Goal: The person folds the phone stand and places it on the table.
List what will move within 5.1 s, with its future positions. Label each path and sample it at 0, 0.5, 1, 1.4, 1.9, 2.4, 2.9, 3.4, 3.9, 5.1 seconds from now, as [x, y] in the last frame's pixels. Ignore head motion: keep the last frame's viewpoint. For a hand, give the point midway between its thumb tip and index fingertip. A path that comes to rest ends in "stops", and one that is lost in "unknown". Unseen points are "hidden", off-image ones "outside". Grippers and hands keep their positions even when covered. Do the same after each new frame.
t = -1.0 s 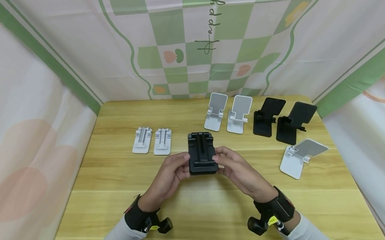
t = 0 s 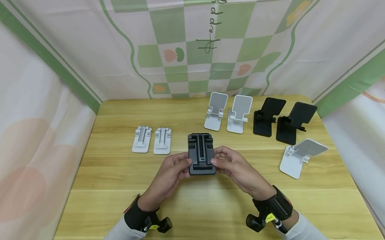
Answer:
black folding phone stand: [202, 154] [200, 153] [196, 149] [186, 143] [183, 142] stops
white folding phone stand: [301, 157] [301, 157] [301, 157] [301, 157] [301, 157] [301, 157] [301, 157] [301, 157] [301, 157] [268, 148]
left hand: [201, 158] [200, 158] [197, 154] [189, 148] [184, 143] [183, 143] [194, 146] [193, 146] [197, 146] [209, 160]
right hand: [218, 157] [217, 157] [218, 153] [224, 156] [226, 159] [227, 162] [229, 164] [231, 164] [282, 139] [300, 131]

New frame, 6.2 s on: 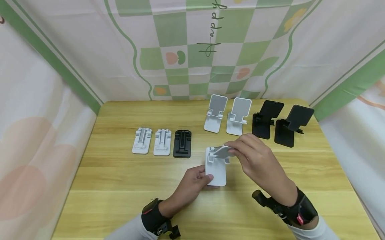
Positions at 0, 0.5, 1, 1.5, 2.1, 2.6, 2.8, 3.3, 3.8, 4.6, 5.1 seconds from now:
white folding phone stand: [217, 163] [216, 160] [218, 159] [218, 158] [218, 157] [216, 158] [213, 158] [213, 158] [211, 156] [208, 150] [207, 146]
left hand: [221, 174] [219, 171] [220, 170] [221, 170] [222, 170] [220, 168] [219, 168] [218, 167] [215, 165] [212, 159] [208, 155]
right hand: [235, 149] [234, 150] [232, 145] [227, 148] [228, 145] [227, 140] [226, 140] [225, 142] [223, 149] [216, 159] [209, 161]

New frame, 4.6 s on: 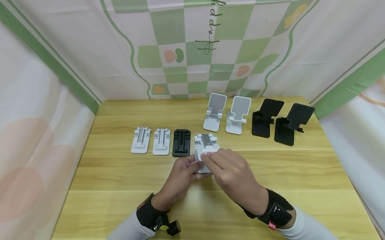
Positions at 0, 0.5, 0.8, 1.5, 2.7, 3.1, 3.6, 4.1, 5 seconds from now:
white folding phone stand: [206, 151] [204, 146] [200, 145] [202, 150] [204, 151] [203, 152] [206, 143] stops
left hand: [211, 159] [208, 155] [204, 154] [205, 157] [206, 155] [206, 156] [201, 162] stops
right hand: [215, 159] [208, 161] [206, 161] [217, 150] [219, 152] [218, 153] [220, 144] stops

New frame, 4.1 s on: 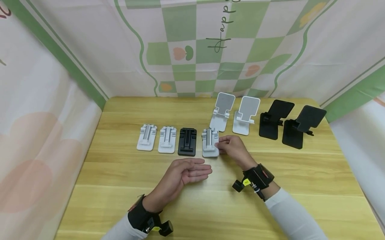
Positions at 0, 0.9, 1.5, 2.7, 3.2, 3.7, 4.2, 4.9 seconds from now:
white folding phone stand: [222, 112] [222, 112] [222, 112] [219, 95] [211, 133] [207, 155] stops
left hand: [206, 163] [205, 160] [206, 162] [202, 163] [202, 156] [209, 162] unknown
right hand: [223, 143] [224, 144] [232, 107] [235, 77] [222, 109] [212, 136] [215, 137] [214, 143]

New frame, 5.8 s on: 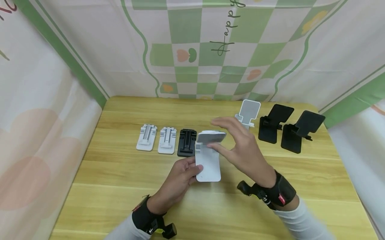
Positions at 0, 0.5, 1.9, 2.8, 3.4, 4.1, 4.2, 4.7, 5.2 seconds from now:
white folding phone stand: [208, 157] [205, 156] [198, 152] [201, 154] [202, 154] [197, 159] [197, 159] [178, 159] [142, 167]
left hand: [210, 163] [207, 160] [196, 153] [197, 152] [200, 154] [196, 158] [196, 158] [175, 157] [139, 166]
right hand: [215, 137] [213, 136] [215, 148] [216, 151] [216, 153] [212, 159] [211, 159] [213, 159] [216, 160]

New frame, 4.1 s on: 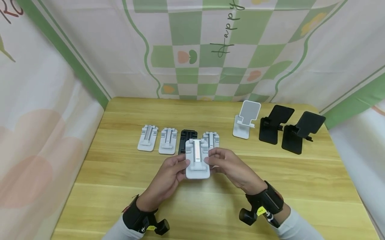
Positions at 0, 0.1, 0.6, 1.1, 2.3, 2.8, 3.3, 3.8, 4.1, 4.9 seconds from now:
white folding phone stand: [197, 159] [197, 159] [178, 159] [143, 167] [137, 170] stops
white folding phone stand: [246, 119] [246, 119] [246, 119] [246, 119] [246, 119] [246, 119] [245, 120] [246, 120] [246, 121] [221, 160]
left hand: [197, 158] [196, 158] [176, 158] [140, 166] [132, 170] [132, 165] [186, 164] [195, 165] [199, 169] [218, 165]
right hand: [212, 159] [211, 159] [213, 159] [216, 160] [221, 161] [244, 125] [256, 100] [257, 102] [258, 102] [233, 140]

